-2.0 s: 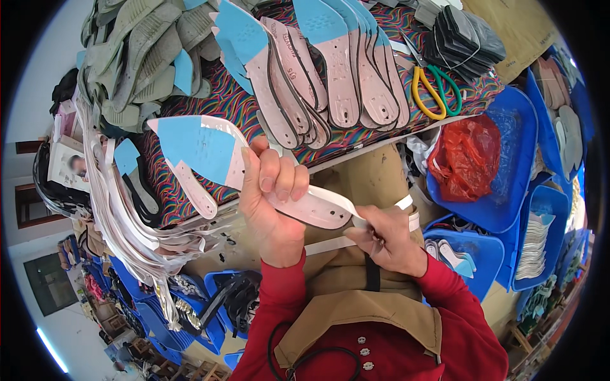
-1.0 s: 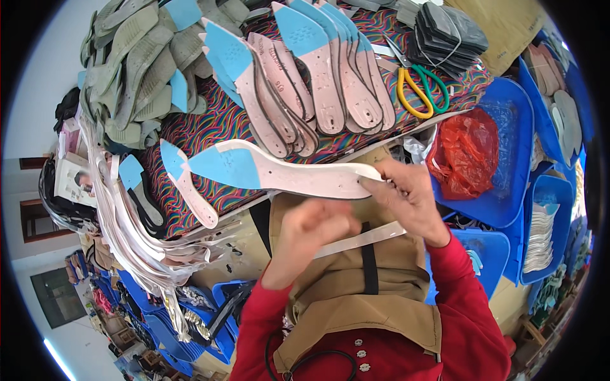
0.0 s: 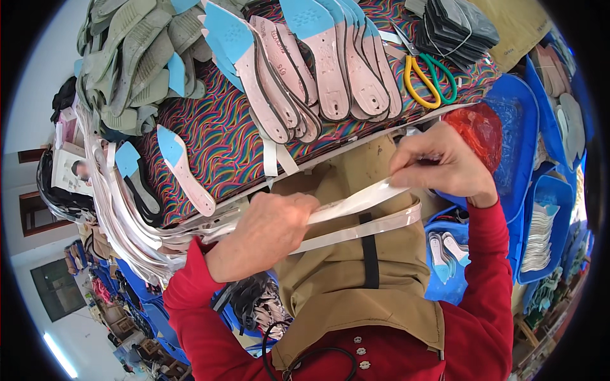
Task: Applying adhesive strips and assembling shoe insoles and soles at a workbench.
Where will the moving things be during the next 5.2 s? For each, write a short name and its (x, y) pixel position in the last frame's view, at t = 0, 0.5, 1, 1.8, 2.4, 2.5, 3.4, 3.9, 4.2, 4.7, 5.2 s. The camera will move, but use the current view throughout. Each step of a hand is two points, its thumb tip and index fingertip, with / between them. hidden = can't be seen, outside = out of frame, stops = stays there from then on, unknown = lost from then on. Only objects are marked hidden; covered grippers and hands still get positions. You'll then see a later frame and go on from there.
pink insole with blue toe: (310, 214) (321, 214) (328, 200) (324, 182) (311, 202) (313, 208) (311, 212) (300, 210) (308, 203) (343, 207) (352, 215)
small dark thread snips: (426, 161) (412, 188) (383, 175) (389, 192) hidden hidden hidden (385, 218) (380, 201) (378, 178) (375, 169)
white adhesive strip: (360, 200) (337, 173) (317, 152) (337, 166) (373, 179) (371, 179) (341, 194) (355, 207) (352, 205) hidden hidden
left hand: (310, 220)/(308, 215) (341, 197)/(354, 178) (333, 164)/(337, 135) (348, 167)/(360, 152) (296, 171)/(306, 165) (291, 174)/(302, 168) (298, 184)/(307, 178) (307, 186)/(318, 181) (309, 184)/(335, 187) (348, 193)/(360, 195) (373, 225)/(367, 210)
right hand: (396, 193)/(397, 187) (369, 197)/(369, 192) (351, 188)/(347, 181) (363, 205)/(361, 186) (409, 185)/(401, 161) (401, 204)/(387, 191) (367, 188)/(362, 192) (367, 208)/(369, 209) (359, 211)/(376, 214) (347, 176)/(357, 190) (346, 169)/(358, 184)

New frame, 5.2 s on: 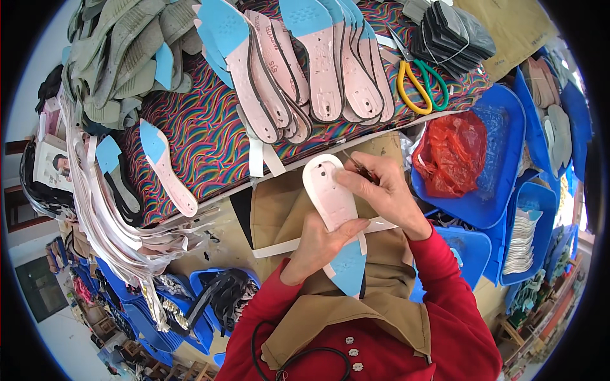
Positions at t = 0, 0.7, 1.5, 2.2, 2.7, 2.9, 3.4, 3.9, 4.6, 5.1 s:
pink insole with blue toe: (340, 219) (340, 221) (283, 179) (286, 207) (295, 199) (292, 198) (309, 228) (159, 182) (161, 164) (161, 164)
small dark thread snips: (366, 172) (369, 162) (368, 186) (367, 204) (379, 193) (379, 194) (390, 211) (439, 146) (399, 204) (432, 193)
glossy pale pink strip: (281, 248) (281, 248) (281, 248) (281, 248) (281, 248) (281, 248) (281, 248) (281, 248) (281, 248) (392, 216)
left hand: (360, 229)/(355, 213) (357, 226)/(350, 214) (285, 177)/(284, 151) (228, 164)/(259, 126) (268, 176)/(265, 131) (274, 185)/(264, 135) (261, 210)/(271, 194) (148, 249)/(136, 232) (262, 209)/(262, 191) (357, 232)/(364, 211)
right hand: (337, 172)/(347, 187) (338, 175)/(354, 188) (334, 216)/(342, 219) (337, 222)/(351, 226) (349, 206)/(359, 213) (350, 209)/(360, 214) (370, 228)/(375, 224) (417, 145)/(408, 150) (398, 197)/(392, 205) (418, 196)/(419, 185)

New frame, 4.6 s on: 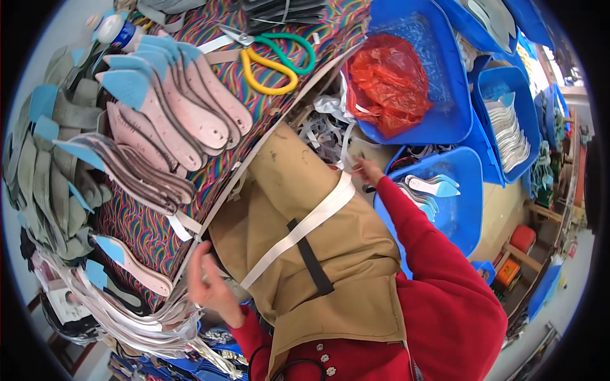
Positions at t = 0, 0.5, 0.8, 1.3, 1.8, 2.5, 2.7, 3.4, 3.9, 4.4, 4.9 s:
small dark thread snips: (360, 164) (382, 140) (403, 128) (381, 126) (381, 113) (519, 7) (487, 41) (362, 86) (292, 152) (346, 124) (302, 197)
white adhesive strip: hidden (358, 147) (376, 113) (344, 124) (351, 120) outside (445, 20) (200, 198) (188, 213) (166, 261) (217, 279)
glossy pale pink strip: (303, 229) (311, 220) (334, 188) (300, 218) (304, 214) (305, 213) (288, 231) stops
left hand: (209, 261)/(201, 247) (306, 234)/(303, 210) (335, 188)/(335, 173) (357, 170)/(362, 164) (357, 182)/(362, 171) (371, 200)/(374, 195) (371, 174)/(377, 161) (175, 205)/(188, 182) (151, 224)/(159, 202) (114, 300)/(109, 286) (126, 293)/(121, 283)
right hand: (355, 158)/(354, 168) (368, 151)/(364, 139) (381, 145)/(377, 130) (369, 142)/(366, 137) (368, 129)/(368, 124) (501, 4)/(504, 10) (464, 45)/(459, 31) (316, 114)/(295, 111) (273, 193)/(264, 183) (329, 163)/(319, 157) (318, 220)/(280, 219)

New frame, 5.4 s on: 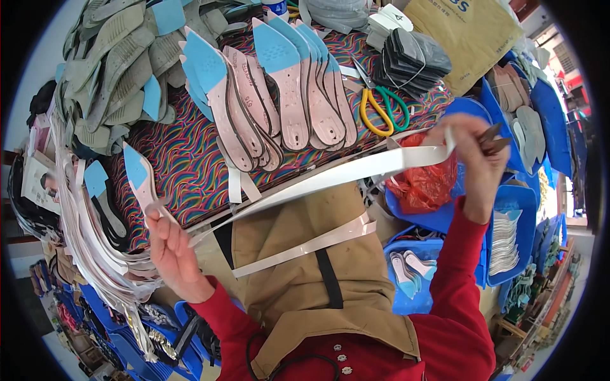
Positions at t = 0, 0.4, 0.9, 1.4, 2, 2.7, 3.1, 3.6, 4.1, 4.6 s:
pink insole with blue toe: (217, 100) (217, 100) (217, 100) (217, 100) (220, 99) (218, 193) (268, 205) (271, 205) (277, 200) (269, 189)
small dark thread snips: (492, 141) (458, 136) (405, 132) (347, 131) hidden hidden (338, 170) (330, 177) (344, 149) (322, 178)
white adhesive strip: (315, 183) (277, 147) (268, 213) (320, 187) (274, 177) (310, 173) (306, 175) (298, 178) (312, 188) (299, 168)
white adhesive strip: (446, 145) (452, 16) (391, 48) (383, 50) stops
left hand: (150, 221)/(153, 211) (155, 251)/(160, 244) (183, 253)/(193, 238) (318, 218)/(335, 207) (236, 123)/(224, 101) (220, 192)/(221, 185) (272, 203)/(274, 194) (276, 206)/(277, 195) (283, 198)/(284, 186) (276, 186)/(276, 175)
right hand: (455, 132)/(450, 120) outside outside (323, 145)/(314, 146) (262, 145)/(263, 141) (360, 125)/(345, 126) (307, 181)/(302, 176) (301, 187)/(300, 187) (312, 169)/(306, 170) (304, 184)/(297, 179)

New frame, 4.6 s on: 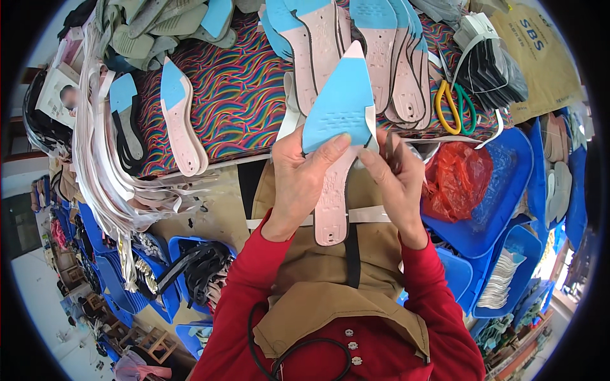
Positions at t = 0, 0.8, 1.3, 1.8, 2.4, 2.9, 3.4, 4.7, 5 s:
pink insole with blue toe: (339, 145) (350, 148) (361, 140) (297, 127) (343, 140) (351, 149) (343, 145) (313, 142) (341, 190)
small dark thread snips: (392, 152) (383, 186) (387, 188) (391, 171) (396, 148) (395, 160) hidden (411, 189) (377, 204)
white adhesive strip: (371, 133) (372, 150) (379, 148) (323, 141) (372, 202) (375, 208) (370, 197) (349, 155) (351, 190)
left hand: (345, 143)/(346, 132) (350, 143)/(351, 142) (364, 145)/(369, 129) (305, 141)/(320, 134) (363, 179)/(369, 155) (365, 186)/(371, 165) (363, 176)/(368, 167) (340, 195)/(344, 187) (332, 196)/(339, 176)
right hand: (371, 152)/(365, 144) (365, 178)/(360, 167) (367, 182)/(366, 177) (355, 199)/(348, 188) (367, 155)/(370, 164) (373, 155)/(376, 164) (370, 159)/(373, 166) (383, 186)/(382, 179) (376, 197)/(373, 189)

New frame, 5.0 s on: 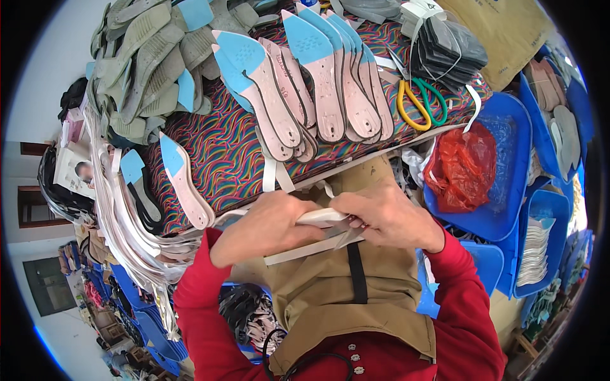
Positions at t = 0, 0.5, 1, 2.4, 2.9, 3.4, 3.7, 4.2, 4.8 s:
pink insole with blue toe: (315, 218) (291, 216) (318, 233) (365, 210) (318, 190) (283, 176) (286, 177) (289, 188) (287, 187)
small dark thread snips: (355, 222) (387, 187) (420, 196) (400, 215) (384, 186) (418, 95) (408, 111) (390, 138) (369, 168)
white adhesive strip: (329, 215) (337, 210) (344, 203) (382, 205) (323, 169) (347, 143) (345, 116) stops
left hand: (313, 224)/(317, 205) (290, 217)/(298, 210) (337, 238)/(348, 219) (360, 171)/(365, 153) (342, 179)/(350, 165) (263, 146)/(269, 138) (256, 145)/(264, 140) (265, 156)/(273, 151) (284, 158)/(291, 152)
right hand: (353, 215)/(347, 209) (369, 217)/(367, 215) (380, 215)/(383, 203) (378, 218)/(381, 213) (353, 195)/(359, 189) (395, 117)/(397, 101) (364, 155)/(344, 151) (338, 176)/(329, 173) (347, 176)/(346, 173)

